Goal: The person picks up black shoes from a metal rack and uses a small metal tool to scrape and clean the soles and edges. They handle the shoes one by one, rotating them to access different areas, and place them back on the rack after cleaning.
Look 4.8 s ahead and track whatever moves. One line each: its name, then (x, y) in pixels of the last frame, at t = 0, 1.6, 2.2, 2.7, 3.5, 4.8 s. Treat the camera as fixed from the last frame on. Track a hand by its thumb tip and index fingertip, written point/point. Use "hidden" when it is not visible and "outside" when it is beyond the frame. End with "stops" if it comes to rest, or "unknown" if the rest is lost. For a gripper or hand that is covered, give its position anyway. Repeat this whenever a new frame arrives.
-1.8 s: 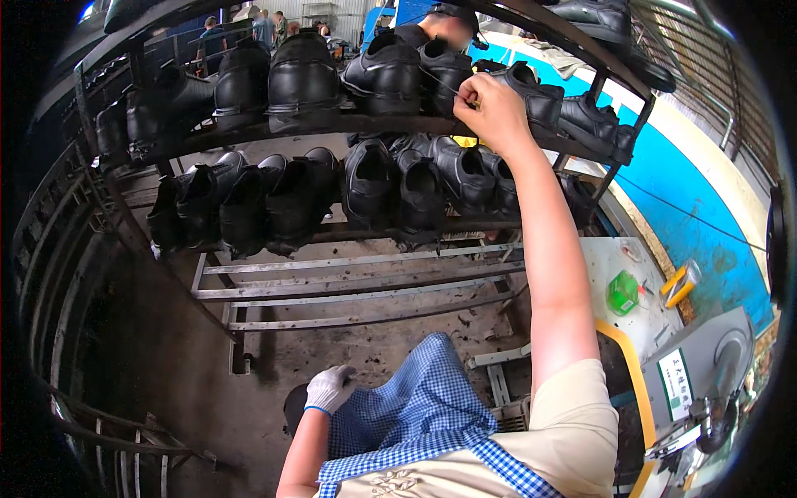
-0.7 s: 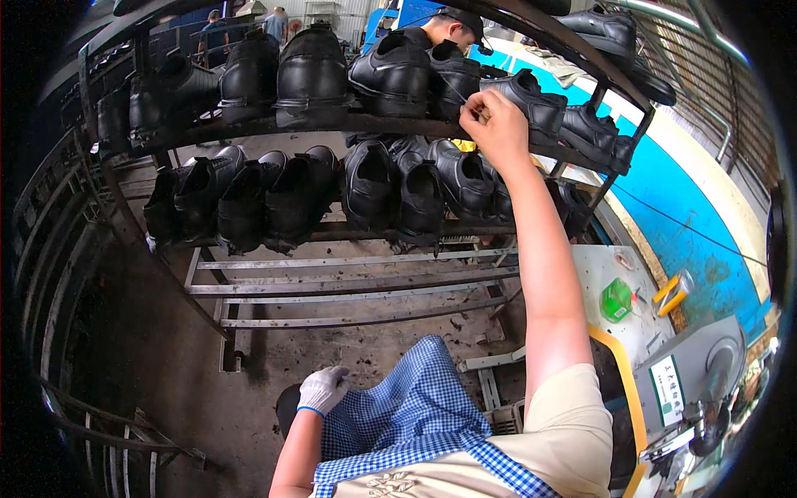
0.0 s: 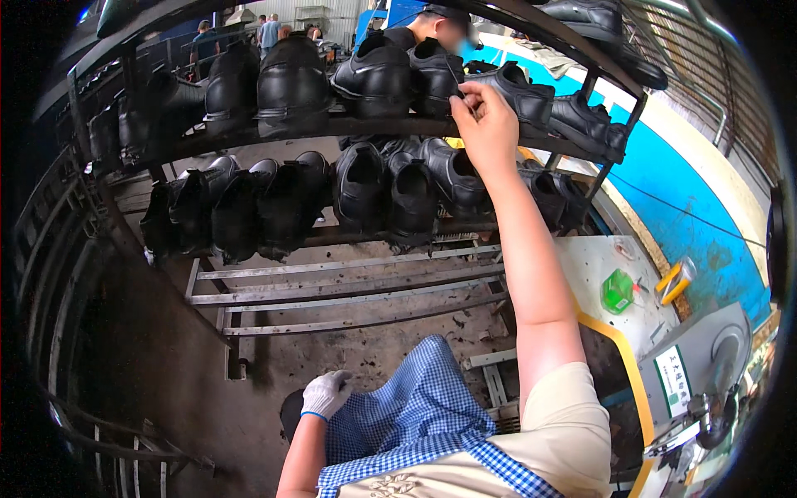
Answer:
small metal scraping tool: (458, 85) (461, 98) (482, 205) (572, 242) hidden (425, 357)
black leather shoe: (615, 138) (615, 138) (615, 138) (615, 138) (611, 139) (388, 371)
left hand: (349, 385)/(348, 376) (347, 383)/(345, 373) (348, 385)/(345, 375) (344, 383)/(342, 375) (351, 384)/(348, 377) (384, 370)/(382, 353)
right hand: (454, 103)/(462, 91) (458, 116)/(456, 97) (472, 224)/(473, 213) (558, 242)/(548, 247) (596, 145)/(616, 150) (401, 374)/(401, 341)

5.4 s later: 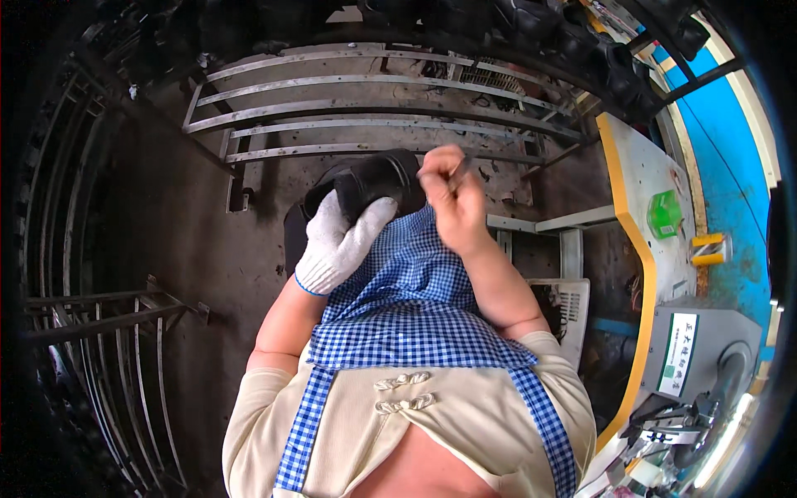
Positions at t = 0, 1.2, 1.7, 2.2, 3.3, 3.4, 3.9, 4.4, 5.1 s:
small metal scraping tool: (460, 172) (426, 250) (405, 200) (401, 220) (401, 216) (401, 222) (393, 217) (384, 215) (406, 217)
black leather shoe: (371, 187) (361, 204) (337, 186) (335, 195) (354, 197) (355, 196) (361, 191) (350, 194) (363, 195)
left hand: (386, 204)/(389, 179) (389, 221)/(395, 196) (373, 204)/(373, 170) (380, 217)/(379, 191) (395, 214)/(392, 184) (391, 213)/(388, 183) (389, 208)/(387, 181) (388, 211)/(386, 191) (387, 211)/(383, 179)
right hand: (412, 180)/(420, 173) (422, 202)/(424, 198) (396, 197)/(382, 171) (401, 209)/(392, 183) (406, 202)/(410, 185) (406, 204)/(406, 181) (409, 195)/(409, 180) (409, 205)/(404, 185) (409, 203)/(407, 187)

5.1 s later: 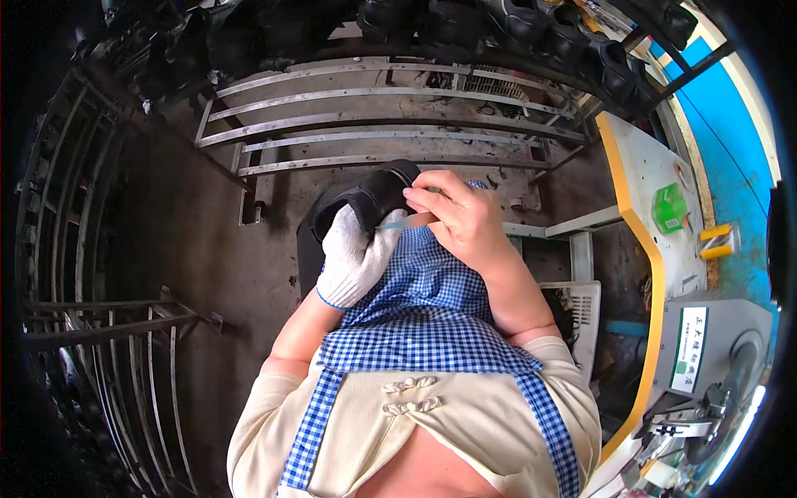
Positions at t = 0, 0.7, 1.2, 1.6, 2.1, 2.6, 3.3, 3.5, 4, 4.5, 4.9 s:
small metal scraping tool: (411, 222) (431, 219) (422, 208) hidden hidden hidden hidden hidden hidden hidden hidden
black leather shoe: (367, 199) (361, 193) (359, 182) (374, 174) (363, 202) (353, 197) (366, 198) (368, 196) (384, 195) (396, 194) (338, 191)
left hand: (393, 217)/(388, 186) (384, 213)/(381, 191) (391, 213)/(390, 185) (391, 261)/(392, 230) (331, 192)/(296, 156) (291, 173)/(276, 155) (257, 191)/(265, 166) (258, 190)/(272, 169) (279, 185)/(292, 178) (366, 224)/(347, 180) (292, 173)/(306, 159)
right hand: (413, 209)/(411, 193) (401, 207)/(409, 197) (434, 207)/(419, 195) (448, 204)/(417, 200) (414, 246)/(402, 218) (433, 229)/(420, 214) (448, 232)/(444, 200) (451, 221)/(446, 200) (467, 216)/(442, 211) (423, 230)/(441, 169) (410, 245)/(425, 190)

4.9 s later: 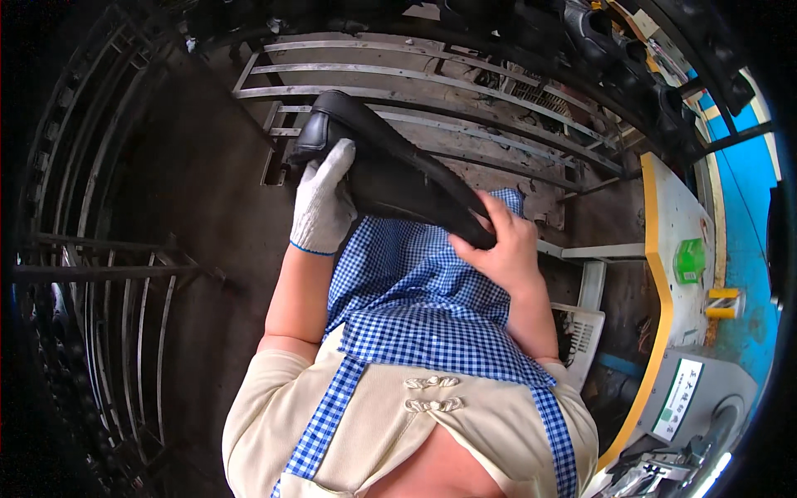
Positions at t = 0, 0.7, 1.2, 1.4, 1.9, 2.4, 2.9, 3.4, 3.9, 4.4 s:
small metal scraping tool: hidden (426, 183) (433, 187) (434, 191) (432, 200) (409, 225) (442, 190) stops
black leather shoe: (389, 172) (385, 182) (387, 183) (388, 183) (383, 183) (380, 188) (385, 183) (384, 183) (384, 184) (394, 189)
left hand: (345, 143)/(360, 132) (390, 222)/(403, 200) (380, 233)/(404, 200) (379, 234)/(407, 200) (411, 224)/(414, 195) (413, 232)/(417, 213) (399, 207)/(402, 194) (387, 228)/(406, 204) (395, 231)/(404, 198) (407, 230)/(416, 203)
right hand: (448, 241)/(476, 190) (461, 214)/(439, 179) (467, 216)/(440, 191) (464, 216)/(442, 194) (445, 203)/(439, 180) (440, 201)/(432, 187) (461, 205)/(456, 182) (471, 218)/(441, 187) (475, 219)/(447, 193) (472, 213)/(447, 191)

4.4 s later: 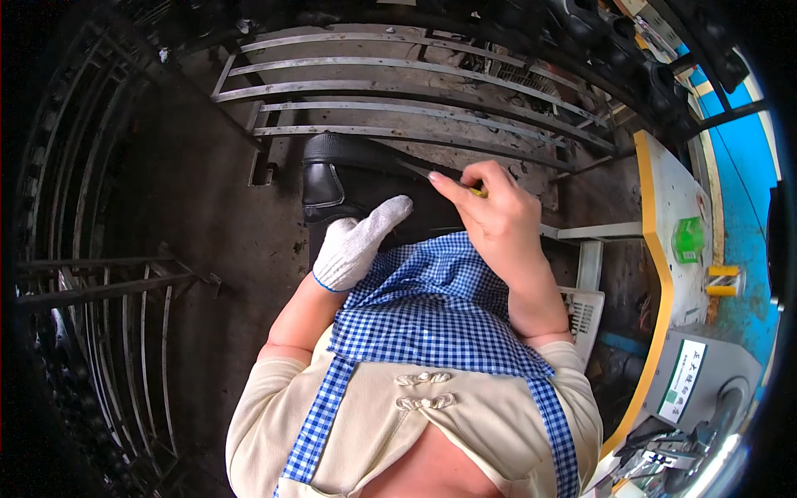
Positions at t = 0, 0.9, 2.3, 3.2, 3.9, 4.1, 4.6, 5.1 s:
small metal scraping tool: (430, 176) (446, 191) (408, 206) (541, 186) hidden hidden hidden hidden
black leather shoe: (380, 183) (382, 181) (366, 188) (414, 189) (454, 199) (400, 149) (573, 84) (758, 186)
left hand: (396, 224)/(404, 195) (396, 217)/(400, 196) (406, 213)/(408, 197) (381, 212)/(385, 192) (393, 232)/(406, 215) (347, 177)/(378, 163) (437, 237)/(506, 224) (367, 201)/(396, 197)
right hand: (462, 203)/(434, 182) (473, 220)/(450, 194) (427, 195)/(419, 179) (505, 207)/(514, 178) (473, 194)/(504, 158) (423, 233)/(457, 170) (484, 200)/(517, 164) (696, 193)/(714, 218)

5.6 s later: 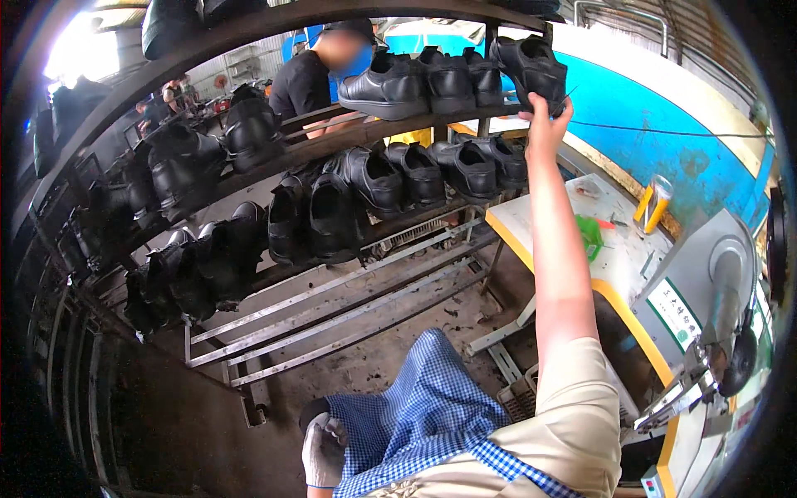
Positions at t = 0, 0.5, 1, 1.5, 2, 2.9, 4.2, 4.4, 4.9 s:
small metal scraping tool: (569, 95) (547, 102) (512, 89) (582, 327) (484, 363) (344, 389) (352, 384) (350, 384) (368, 368)
black leather shoe: (530, 72) (524, 82) (504, 86) stops
black leather shoe: (484, 78) (484, 78) (493, 77) (478, 294) (334, 376) (301, 386) (302, 390) (299, 390) (306, 387)
left hand: (311, 426)/(325, 417) (324, 421)/(332, 413) (334, 419)/(339, 410) (337, 406)/(340, 388) (300, 364)/(318, 352) (340, 380)/(338, 368) (337, 387)/(335, 367) stops
right hand: (531, 95)/(558, 94) (520, 104)/(545, 102) (478, 97)/(512, 90) (489, 317)/(561, 270) (364, 391)/(354, 333) (354, 364)/(343, 362) (368, 363)/(337, 366) (359, 361)/(340, 361) (348, 371)/(345, 364)

